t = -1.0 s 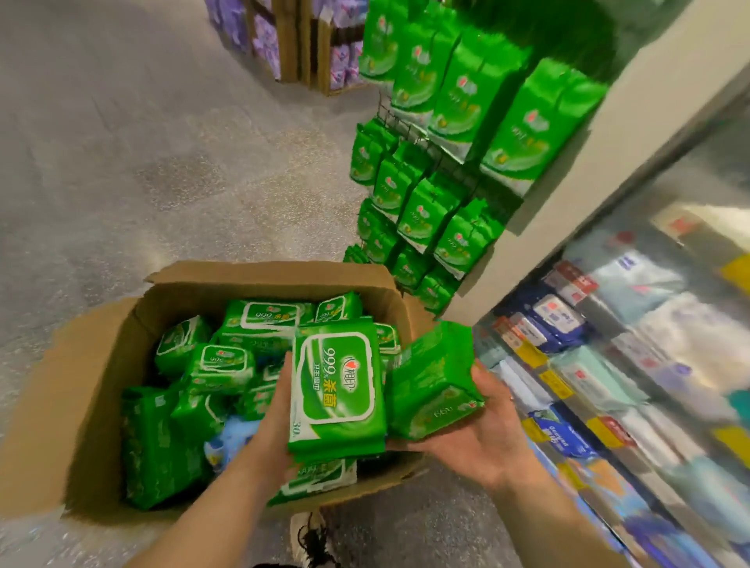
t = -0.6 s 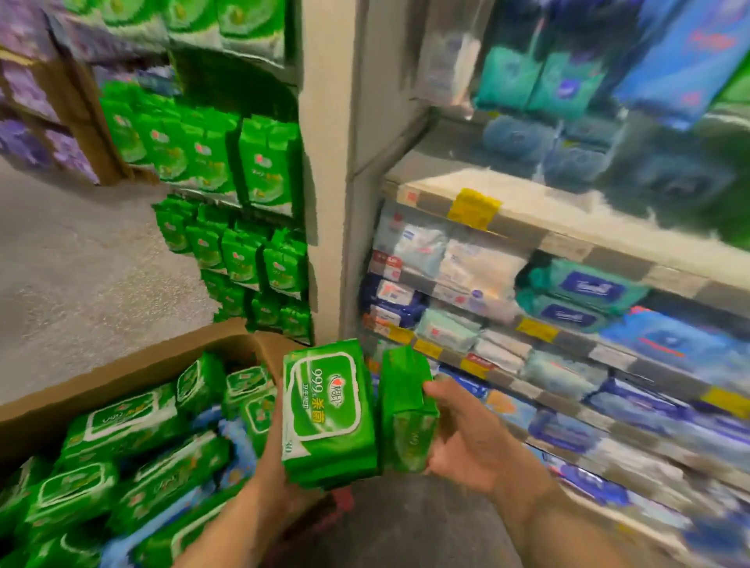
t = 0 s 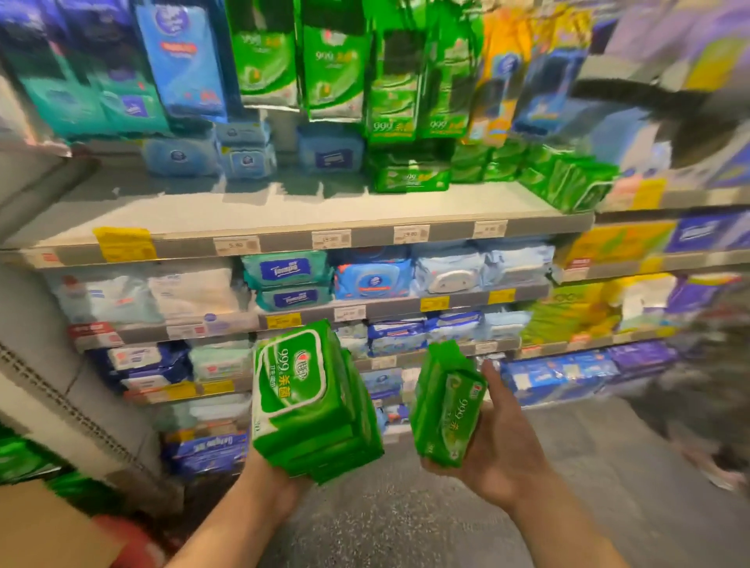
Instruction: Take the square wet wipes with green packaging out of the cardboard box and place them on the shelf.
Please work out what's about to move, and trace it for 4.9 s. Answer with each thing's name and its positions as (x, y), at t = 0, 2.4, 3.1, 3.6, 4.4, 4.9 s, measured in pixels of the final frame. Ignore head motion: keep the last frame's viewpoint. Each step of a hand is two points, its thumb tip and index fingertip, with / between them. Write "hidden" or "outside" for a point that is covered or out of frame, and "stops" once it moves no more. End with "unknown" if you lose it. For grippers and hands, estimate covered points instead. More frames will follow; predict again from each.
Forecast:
green square wet wipes pack: (448, 404) hidden (528, 121) stops
green square wet wipes pack: (299, 386) (517, 104) (549, 72) (594, 43) (558, 128) (560, 122)
green square wet wipes pack: (322, 436) (456, 212) (451, 214) (462, 202) (468, 171) (469, 167)
green square wet wipes pack: (346, 457) (472, 218) (464, 226) (476, 216) (485, 191) (488, 190)
left hand: (285, 393)/(316, 395) (428, 180)/(460, 182) (424, 165)/(448, 173) (464, 153)/(440, 180) (464, 150)/(474, 150) (466, 150)/(478, 150)

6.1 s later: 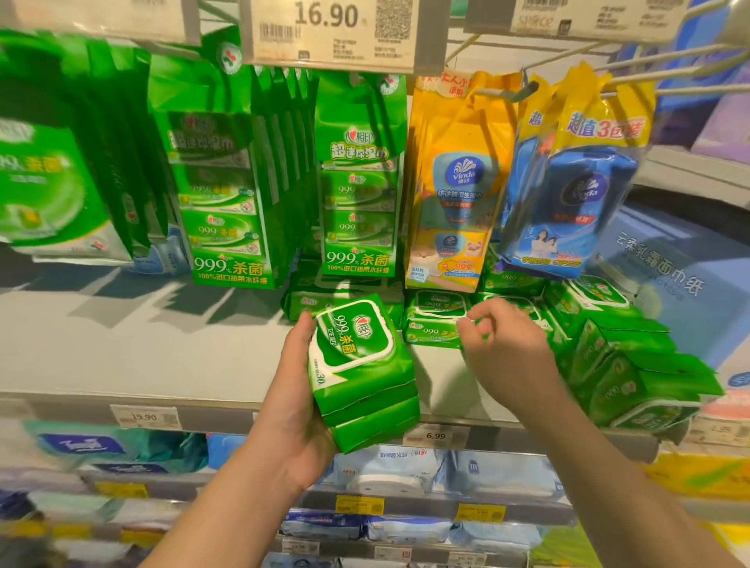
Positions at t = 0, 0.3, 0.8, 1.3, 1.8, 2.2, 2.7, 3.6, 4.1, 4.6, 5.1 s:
green square wet wipes pack: (359, 351) (365, 356) (394, 353) (453, 333) (443, 314) (443, 309) stops
green square wet wipes pack: (375, 422) (381, 428) (379, 424) (351, 381) (345, 385) (348, 386) (387, 380) (529, 334) (528, 311) (528, 300) (527, 300)
left hand: (309, 310)/(372, 322) (334, 338)/(375, 341) (368, 336)/(360, 335) (349, 350)/(327, 331) (340, 350)/(318, 329) (339, 357)/(321, 331) (377, 350)/(349, 327) (518, 328)/(492, 320) (530, 315)/(498, 313) (540, 329)/(503, 309) (514, 327)/(493, 311)
right hand: (466, 319)/(470, 322) (390, 321)/(398, 319) (368, 383)/(415, 305) (451, 357)/(478, 308) (448, 327)/(454, 306) (465, 304)/(477, 287) (481, 323)/(485, 325) (551, 355)/(540, 347) (547, 331)/(562, 322) (537, 332)/(553, 318) (525, 343)/(511, 329)

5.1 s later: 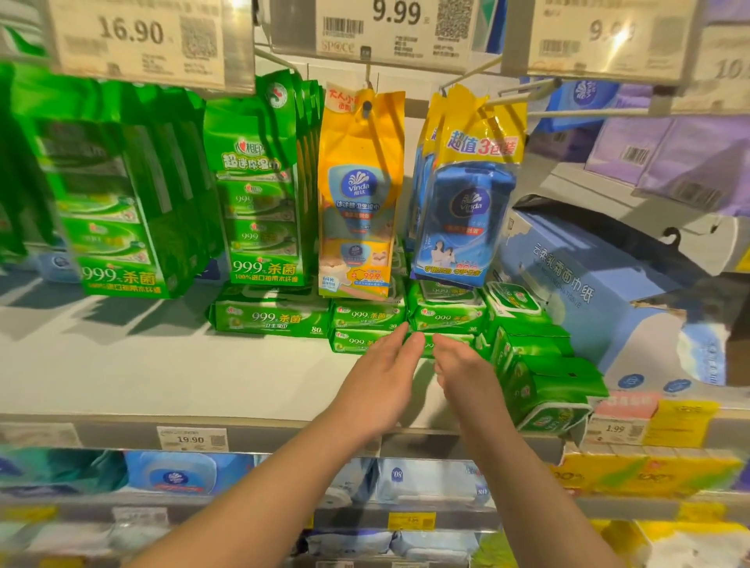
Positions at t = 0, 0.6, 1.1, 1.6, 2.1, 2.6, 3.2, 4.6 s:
left hand: (419, 334)/(410, 319) (135, 467)/(134, 396) unknown
right hand: (438, 350)/(427, 336) (204, 415)/(229, 371) outside unknown

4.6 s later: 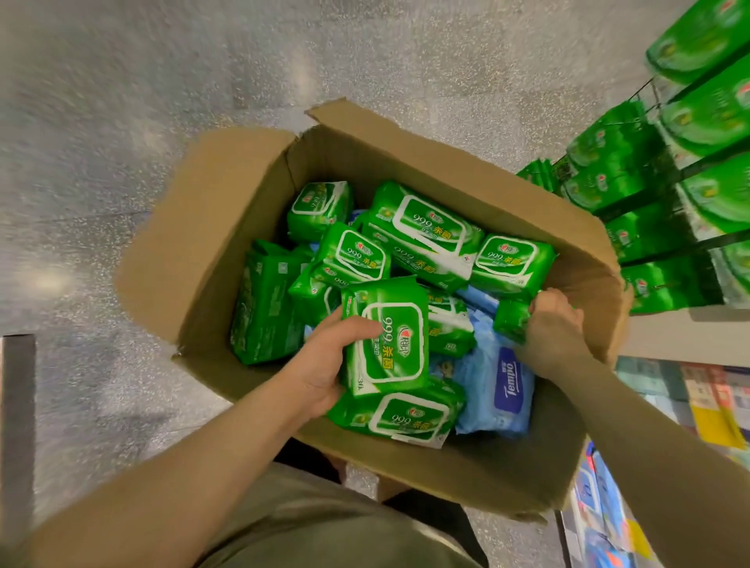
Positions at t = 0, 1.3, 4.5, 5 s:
green square wet wipes pack: (516, 319) (375, 337) hidden hidden
left hand: (386, 340)/(391, 315) (347, 317)/(381, 310) unknown
right hand: (520, 353)/(536, 315) (514, 276)/(540, 287) unknown

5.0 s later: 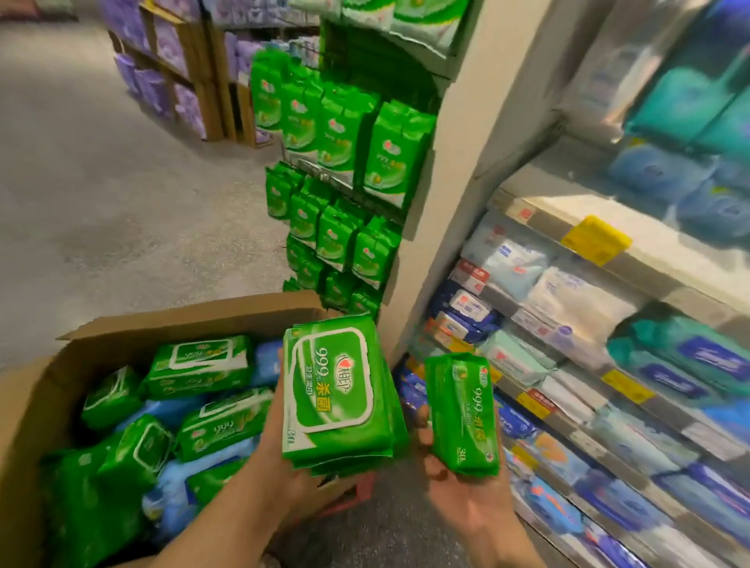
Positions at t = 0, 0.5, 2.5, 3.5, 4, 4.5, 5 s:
green square wet wipes pack: hidden (712, 559) outside outside outside outside outside
green square wet wipes pack: hidden (687, 512) outside outside outside outside outside

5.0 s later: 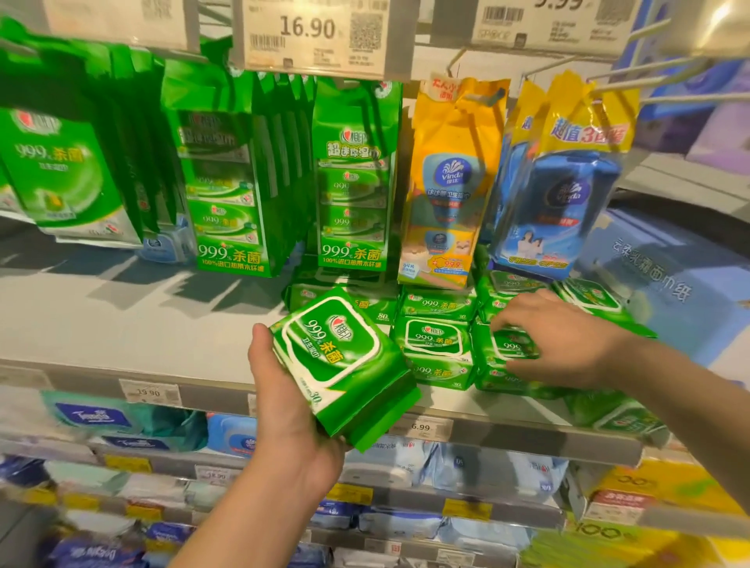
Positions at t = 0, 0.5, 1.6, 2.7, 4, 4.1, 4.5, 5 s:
green square wet wipes pack: (381, 410) (378, 415) (340, 361) (536, 331) (532, 334) (552, 332) (545, 343) hidden
green square wet wipes pack: (336, 355) (378, 334) (433, 320) (441, 321) (441, 321) (441, 321) (441, 321) hidden
green square wet wipes pack: (510, 355) (529, 375) (529, 375) (529, 375) (529, 375) (529, 375) (529, 375) hidden
left hand: (262, 325)/(340, 316) (332, 306)/(366, 320) (321, 321)/(348, 320) (370, 307)/(380, 305) (419, 308)/(426, 314) (411, 316)/(426, 324) (341, 382)/(349, 339) outside
right hand: (503, 363)/(489, 327) (334, 361)/(388, 276) (448, 334)/(436, 310) (535, 373)/(518, 289) (494, 357)/(508, 295) (477, 364)/(487, 311) (411, 389)/(420, 335) outside

